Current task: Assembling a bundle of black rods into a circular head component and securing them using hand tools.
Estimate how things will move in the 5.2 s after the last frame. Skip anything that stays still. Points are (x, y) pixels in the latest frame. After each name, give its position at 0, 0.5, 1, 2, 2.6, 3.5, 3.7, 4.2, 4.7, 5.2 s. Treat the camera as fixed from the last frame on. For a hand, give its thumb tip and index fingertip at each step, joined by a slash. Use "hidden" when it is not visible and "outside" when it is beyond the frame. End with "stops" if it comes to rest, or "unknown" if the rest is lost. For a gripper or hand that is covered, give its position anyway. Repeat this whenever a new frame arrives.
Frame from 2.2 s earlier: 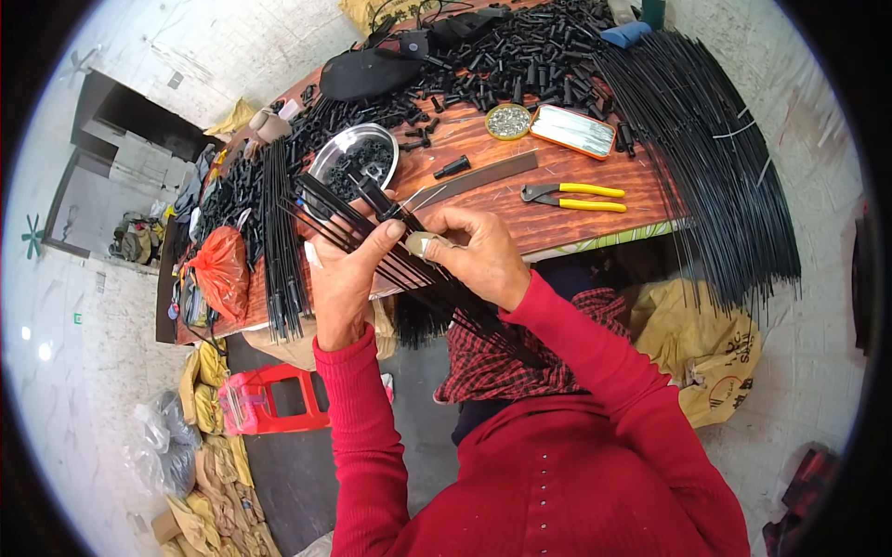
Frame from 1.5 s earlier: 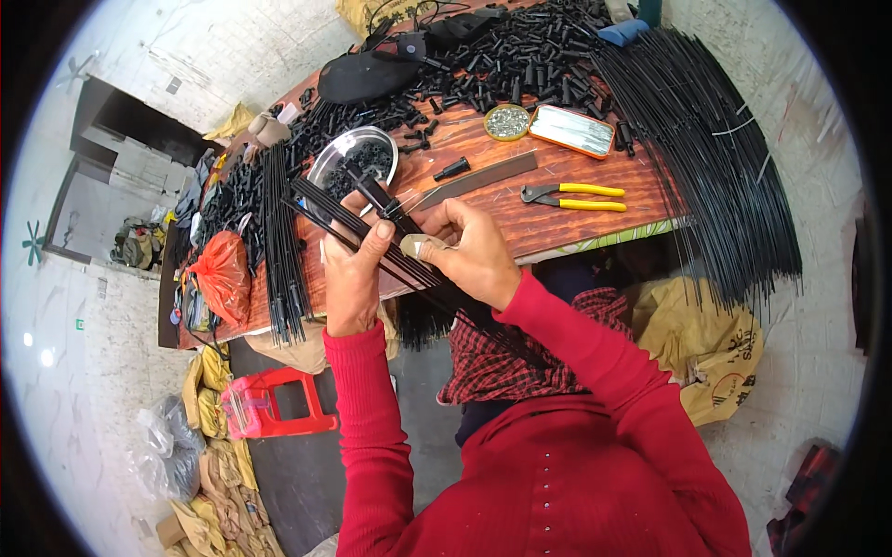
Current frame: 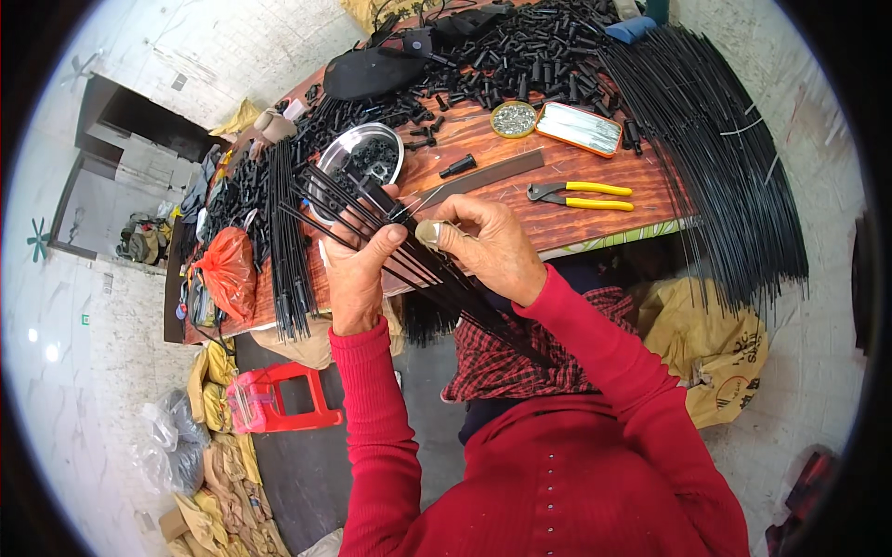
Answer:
black rod bundle with wired hub: (414, 259) (413, 262) (415, 262) (411, 262) (405, 272) (404, 283) (402, 287) stops
yellow-handled cutting pliers: (576, 195) (576, 195) (576, 195) (576, 195) (576, 195) (519, 248) (471, 274) (455, 276) (448, 277) (455, 276)
left hand: (401, 226)/(383, 190) (406, 232)/(384, 196) (406, 229)/(384, 192) (407, 235)/(393, 191) (390, 261)/(376, 211) (389, 265)/(384, 214) (390, 266)/(386, 215) (394, 279)/(385, 224) (398, 274)/(385, 226) (394, 279)/(382, 233)
right hand: (423, 230)/(430, 235) (428, 229)/(428, 230) (433, 229)/(432, 227) (437, 249)/(441, 241) (508, 243)/(505, 227) (541, 249)/(541, 263) (498, 278)/(511, 293) (485, 286)/(506, 293) (479, 289)/(528, 298) (495, 293)/(517, 287)

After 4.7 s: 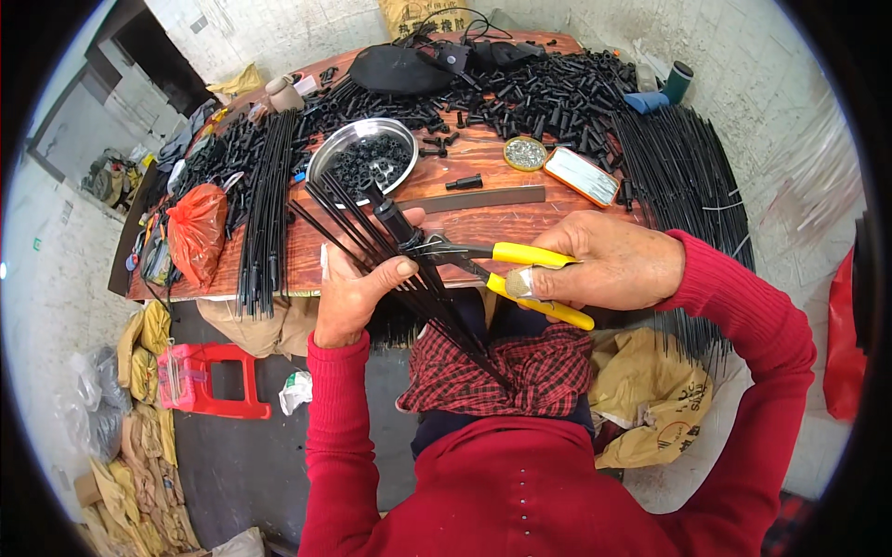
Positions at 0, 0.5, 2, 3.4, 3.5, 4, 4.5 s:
yellow-handled cutting pliers: (505, 269) (498, 273) (486, 266) (554, 243) stops
left hand: (419, 264)/(412, 215) (413, 268)/(404, 221) (411, 244)/(404, 205) (415, 233)/(407, 200) (413, 235)/(406, 201) (416, 238)/(409, 202) (419, 244)/(405, 206)
right hand: (515, 289)/(544, 308) (517, 298)/(529, 299) (486, 281)/(483, 278) (439, 247)/(438, 242) (440, 247)/(440, 240) (439, 250)/(443, 237) (439, 258)/(440, 245)

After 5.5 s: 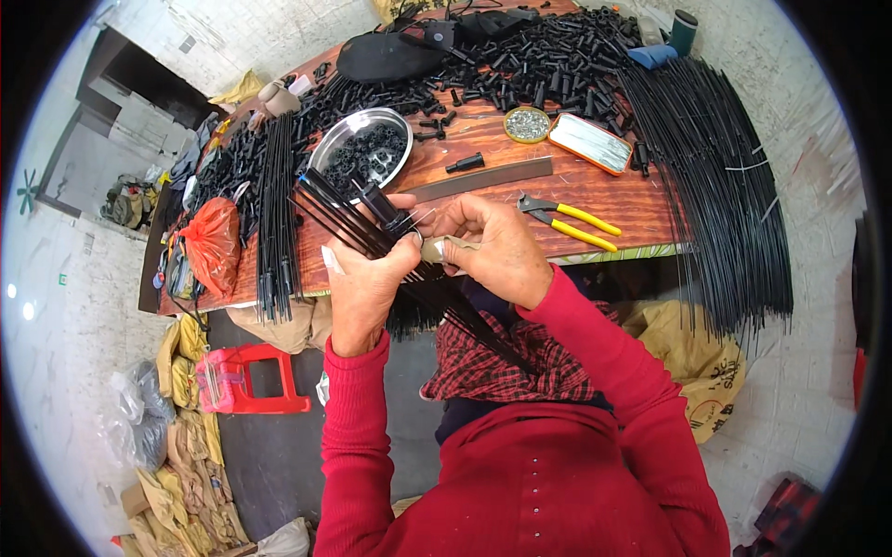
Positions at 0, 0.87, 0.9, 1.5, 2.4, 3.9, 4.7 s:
black rod bundle with wired hub: (418, 272) (417, 262) (416, 262) (426, 256) (424, 260) (433, 262) (445, 255)
left hand: (416, 238)/(405, 201) (401, 242)/(407, 198) (402, 243)/(407, 198) (417, 230)/(417, 185) (419, 235)/(415, 199) (425, 246)/(416, 204) (443, 227)/(429, 191)
right hand: (438, 249)/(440, 233) (432, 239)/(394, 250) (431, 237)/(393, 251) (433, 226)/(409, 246) (444, 250)/(445, 226) (484, 248)/(459, 224) (473, 241)/(459, 212)

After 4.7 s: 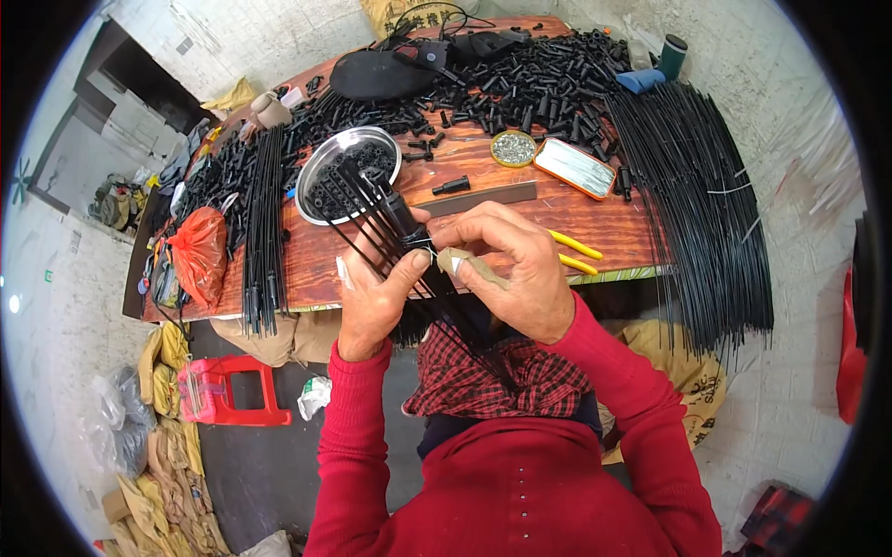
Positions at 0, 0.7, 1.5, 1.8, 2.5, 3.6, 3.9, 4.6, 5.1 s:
black rod bundle with wired hub: (431, 278) (409, 290) (423, 263) (440, 267) (432, 267) (427, 266) (423, 266) (401, 281) (420, 272)
yellow-handled cutting pliers: (560, 249) (542, 247) (558, 243) (547, 290) (518, 274) (481, 274) (498, 272) (518, 260) (499, 228)
left hand: (429, 252)/(417, 216) (400, 272)/(383, 228) (415, 245)/(407, 203) (446, 265)/(440, 224) (440, 260)/(429, 221) (424, 246)/(419, 218) (417, 248)/(412, 219) (396, 270)/(383, 229) (427, 256)/(415, 220)
right hand: (458, 266)/(445, 238) (528, 260)/(534, 242) (562, 251)/(555, 261) (567, 303)/(555, 325) (531, 309)/(532, 309) (486, 302)/(488, 282) (511, 299)/(509, 277) (520, 288)/(520, 275) (539, 242)/(523, 219)

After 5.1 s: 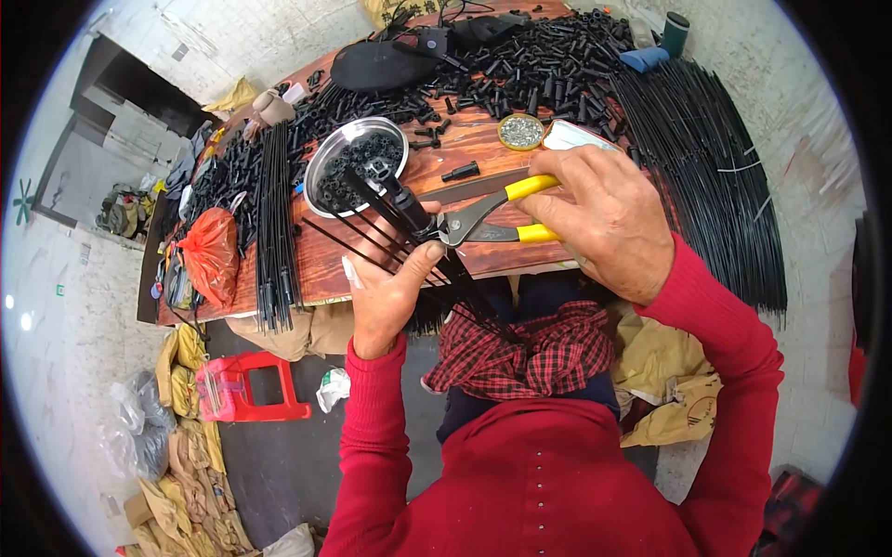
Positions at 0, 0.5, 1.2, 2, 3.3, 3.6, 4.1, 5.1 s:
black rod bundle with wired hub: (435, 259) (440, 255) (435, 258) (400, 279) (387, 280) (392, 275) (405, 278) (410, 285)
yellow-handled cutting pliers: (513, 212) (519, 208) (511, 211) (547, 216) (567, 219) stops
left hand: (441, 243)/(427, 207) (448, 242)/(438, 205) (446, 257)/(435, 214) (396, 274)/(384, 231) (398, 278)/(380, 245) (403, 269)/(385, 235) (423, 279)/(400, 236) (425, 294)/(406, 241)
right hand: (553, 224)/(536, 202) (566, 208)/(568, 200) (532, 227)/(535, 207) (550, 230)/(557, 210) (419, 279)/(412, 262) (425, 276)/(416, 259) (445, 286)/(428, 262) (448, 296)/(430, 271)

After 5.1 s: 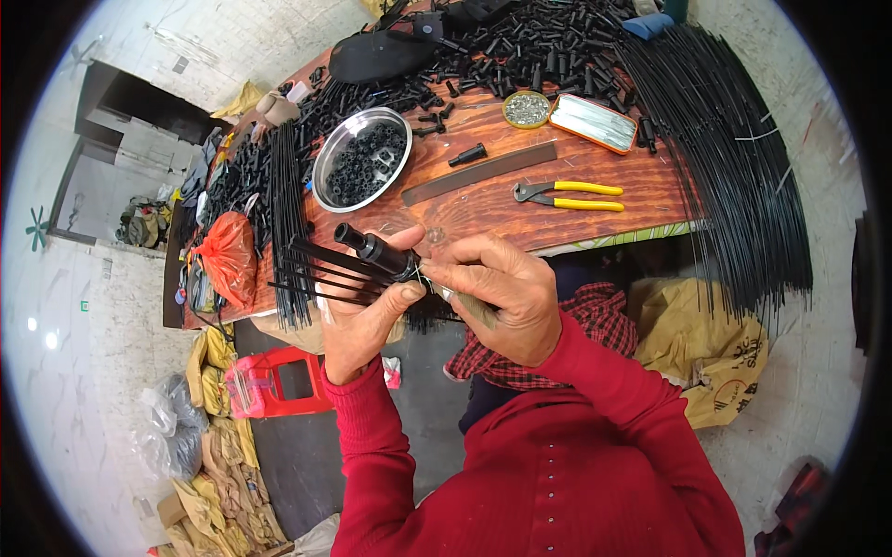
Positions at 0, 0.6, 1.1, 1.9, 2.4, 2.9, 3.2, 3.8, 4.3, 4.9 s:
black rod bundle with wired hub: (411, 278) (413, 266) (423, 263) (431, 251) (439, 247) (441, 249) (446, 250) (457, 245) (457, 234) (455, 228)
yellow-handled cutting pliers: (564, 195) (564, 195) (564, 195) (564, 195) (564, 195) (564, 195) (564, 195) (564, 195) (558, 196) (556, 217)
left hand: (427, 287)/(405, 234) (428, 269)/(413, 217) (438, 266)/(419, 217) (449, 248)/(428, 204) (453, 242)/(441, 202) (456, 244)/(446, 217) (467, 242)/(451, 216) (484, 246)/(465, 211) (473, 225)/(462, 188) (472, 215)/(460, 186)
right hand: (452, 287)/(428, 264) (453, 275)/(430, 249) (460, 261)/(440, 240) (468, 260)/(460, 236) (464, 240)/(466, 225) (464, 241)/(460, 211) (472, 241)/(476, 215) (488, 222)/(485, 219) (575, 214)/(581, 194) (575, 243)/(564, 218)

